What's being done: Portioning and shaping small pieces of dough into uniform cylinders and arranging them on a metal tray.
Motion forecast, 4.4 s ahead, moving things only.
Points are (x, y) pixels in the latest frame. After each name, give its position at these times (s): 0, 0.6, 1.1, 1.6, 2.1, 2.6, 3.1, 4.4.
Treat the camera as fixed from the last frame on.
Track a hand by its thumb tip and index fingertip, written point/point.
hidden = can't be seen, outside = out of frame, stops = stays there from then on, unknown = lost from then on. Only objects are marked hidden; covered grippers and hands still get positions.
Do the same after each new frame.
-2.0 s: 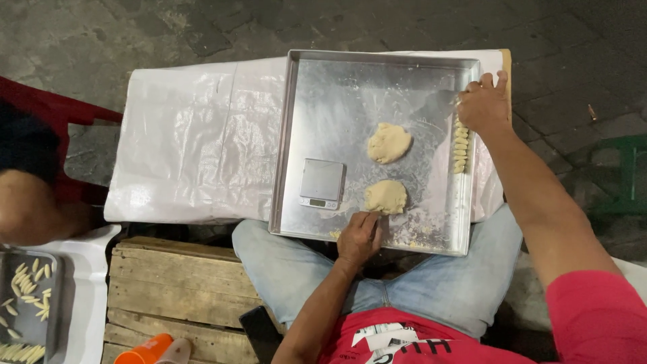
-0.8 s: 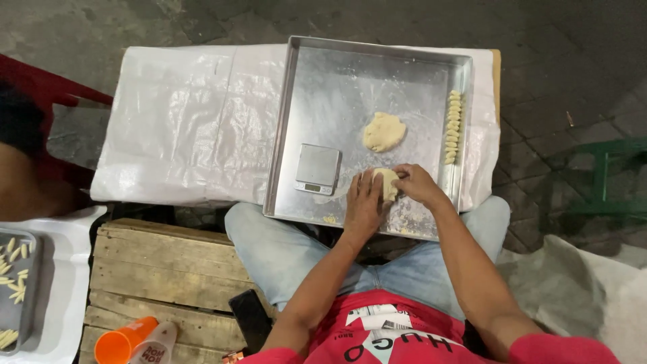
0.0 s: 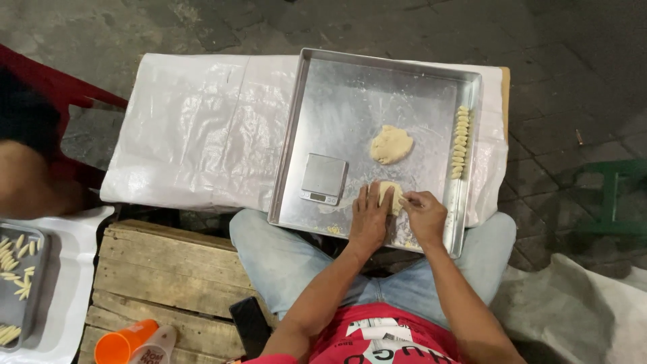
small dough cylinder: (403, 201) (414, 204) (414, 210) (413, 209) (413, 206) (353, 182) (364, 198) (394, 215)
left hand: (385, 216)/(392, 189) (401, 218)/(408, 196) (412, 214)/(411, 206) (409, 214)/(410, 203) (410, 212)/(406, 196) (354, 188)/(351, 181) (363, 199)/(361, 194) (396, 217)/(394, 210)
right hand: (402, 202)/(406, 193) (415, 206)/(421, 202) (415, 209)/(417, 205) (413, 208)/(417, 204) (418, 211)/(420, 203) (406, 213)/(408, 210) (389, 219)/(391, 208) (398, 216)/(399, 215)

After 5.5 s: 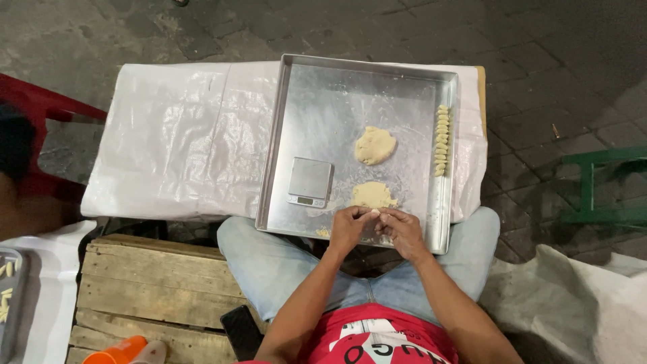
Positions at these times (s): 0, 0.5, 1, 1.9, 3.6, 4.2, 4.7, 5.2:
left hand: (377, 213)/(373, 210) (194, 187)/(199, 168) (356, 204)/(354, 195) (347, 202)/(372, 179) (360, 207)/(356, 177) (371, 205)/(379, 205) (370, 210)/(372, 189) (359, 202)/(374, 192)
right hand: (382, 215)/(381, 211) (386, 215)/(387, 209) (376, 218)/(379, 212) (384, 200)/(388, 159) (388, 205)/(382, 151) (388, 181)/(410, 143) (387, 207)/(379, 156) (400, 185)/(399, 153)

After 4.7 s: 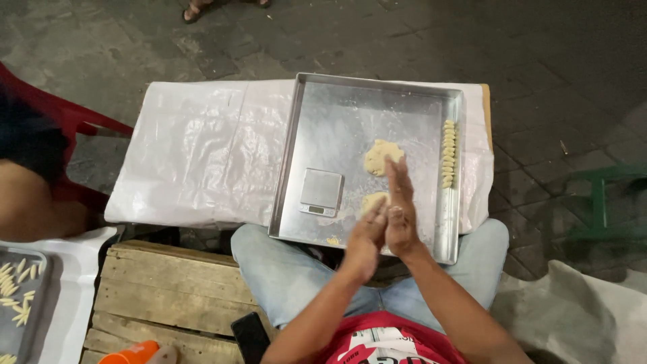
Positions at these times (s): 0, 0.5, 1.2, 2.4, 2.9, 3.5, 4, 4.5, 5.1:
small dough cylinder: hidden hidden (383, 219) (429, 164) (449, 114) stops
left hand: (379, 216)/(380, 197) (369, 208)/(383, 199) (384, 218)/(393, 210) (369, 222)/(370, 213) (371, 225)/(372, 218) (372, 224)/(373, 216) (372, 224)/(372, 216) (371, 223)/(372, 216) (366, 214)/(365, 209)
right hand: (396, 209)/(388, 163) (408, 192)/(406, 161) (398, 181)/(411, 156) (427, 166)/(427, 161) (453, 113)/(454, 117) (457, 115)/(453, 112) (456, 112)/(447, 110) (458, 114)/(449, 113) (448, 118)/(447, 113)

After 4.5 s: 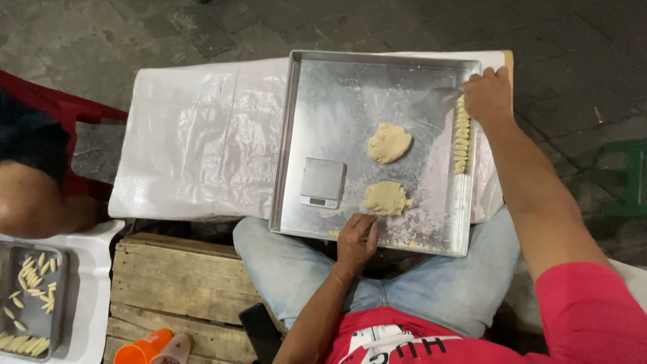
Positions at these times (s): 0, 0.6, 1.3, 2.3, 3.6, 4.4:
small dough cylinder: hidden hidden hidden (403, 211) (410, 204) (343, 185)
left hand: (375, 225)/(376, 218) (369, 215)/(368, 209) (400, 217)/(389, 190) (402, 209)/(401, 203) (383, 205)/(382, 199) (345, 190)/(342, 184)
right hand: (476, 95)/(466, 93) (464, 100)/(464, 95) (400, 205)/(406, 197) (402, 215)/(405, 203) (411, 206)/(416, 197) (397, 206)/(394, 205)

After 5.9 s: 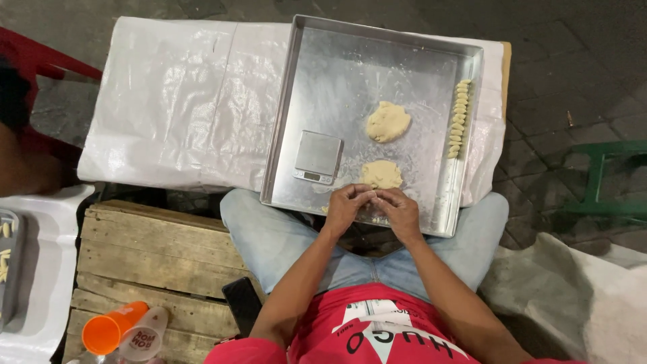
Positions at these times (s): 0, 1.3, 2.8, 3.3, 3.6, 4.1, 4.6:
small dough cylinder: (374, 190) (369, 193) hidden (370, 180) (416, 155) (465, 75) (466, 71)
left hand: (372, 191)/(371, 188) (367, 193)/(369, 187) (368, 173)/(392, 167) (349, 162)/(374, 156) (377, 180)/(374, 164) (381, 187)/(382, 178) (382, 190)/(383, 179)
right hand: (376, 199)/(377, 192) (366, 204)/(378, 182) (387, 189)/(397, 148) (371, 189)/(371, 172) (414, 155)/(412, 146) (471, 70)/(467, 69) (482, 77)/(466, 71)

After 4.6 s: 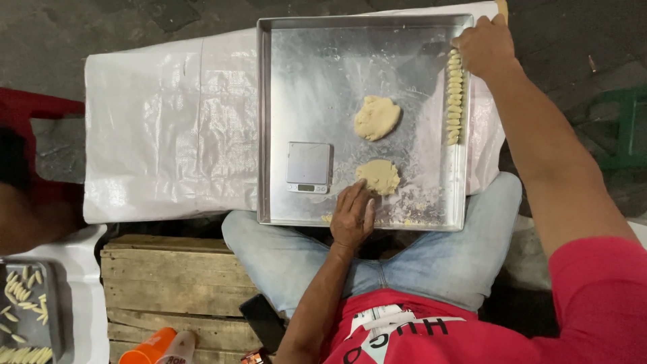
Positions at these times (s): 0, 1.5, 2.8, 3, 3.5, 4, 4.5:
small dough piece: hidden (392, 183) (393, 174) (376, 188) (362, 189) (360, 191) (305, 165)
left hand: (370, 201)/(370, 190) (379, 197)/(381, 177) (386, 202)/(373, 178) (375, 196)/(371, 183) (351, 187)/(350, 179) (351, 188)/(348, 182) (306, 168)/(303, 165)
right hand: (471, 49)/(453, 44) (391, 186)/(396, 179) (399, 175)/(401, 166) (383, 188)/(385, 181) (372, 194)/(374, 181) (369, 195)/(375, 185) (378, 200)/(379, 193)

